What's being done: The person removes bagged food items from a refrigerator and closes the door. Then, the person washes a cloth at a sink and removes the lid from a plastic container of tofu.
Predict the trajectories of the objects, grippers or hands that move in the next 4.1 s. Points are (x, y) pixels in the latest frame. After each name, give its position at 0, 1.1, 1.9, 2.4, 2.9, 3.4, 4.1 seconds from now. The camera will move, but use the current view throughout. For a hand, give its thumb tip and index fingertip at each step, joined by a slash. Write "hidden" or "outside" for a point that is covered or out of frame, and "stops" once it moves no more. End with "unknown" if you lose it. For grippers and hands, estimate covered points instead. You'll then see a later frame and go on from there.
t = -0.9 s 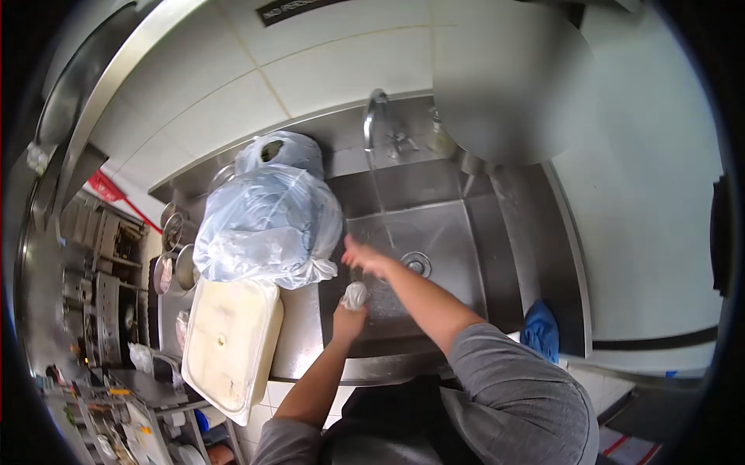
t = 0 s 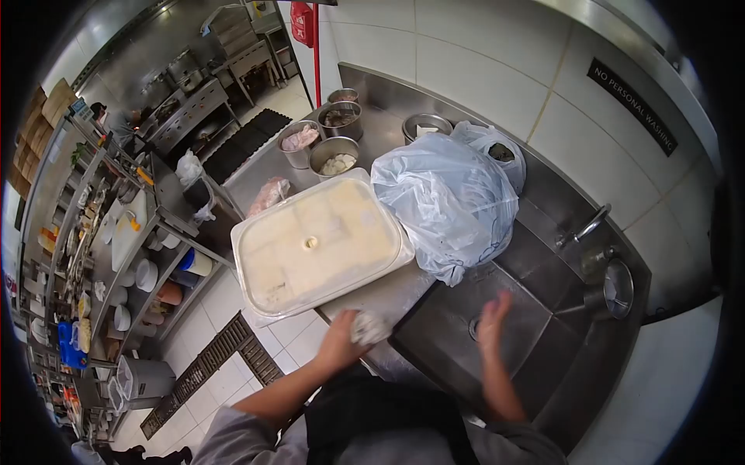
crumpled off-white cloth: (369, 329) (431, 434) (423, 431) (426, 428) (423, 413) (423, 423) (420, 428)
translucent plastic lid: (314, 243) (304, 246) (302, 244) (276, 233) (183, 183) (183, 208) (227, 192)
left hand: (373, 343)/(364, 317) (304, 251)/(301, 245) (308, 251)/(302, 245) (252, 216)/(256, 222) (169, 180)/(185, 182) (168, 186)/(185, 183) (193, 183)/(202, 180)
right hand: (493, 301)/(506, 291) (438, 438)/(446, 431) (433, 434)/(440, 426) (434, 432)/(444, 426) (431, 418)/(441, 412) (428, 426)/(448, 422) (430, 433)/(444, 429)

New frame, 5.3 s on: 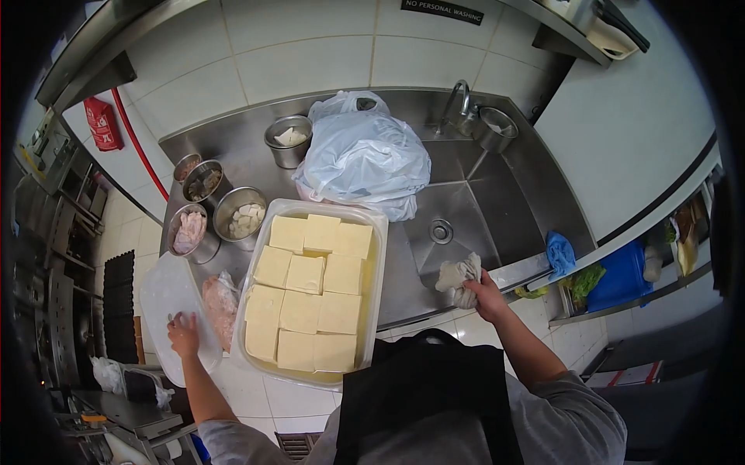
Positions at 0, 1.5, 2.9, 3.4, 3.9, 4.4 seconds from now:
crumpled off-white cloth: (460, 279) (398, 289) stops
plastic container of tofu: (310, 291) (310, 291) (303, 290) (319, 305) (306, 300) (290, 293)
left hand: (190, 317)/(175, 315) (194, 305)/(184, 296) (271, 369)/(274, 371) (316, 389)/(316, 391) (310, 385)/(306, 382) (278, 373)/(279, 371)
right hand: (466, 282)/(468, 267) (427, 308)/(430, 283) (437, 285)/(431, 268) (382, 289)/(385, 256) (362, 272)/(361, 243) (346, 271)/(350, 240)

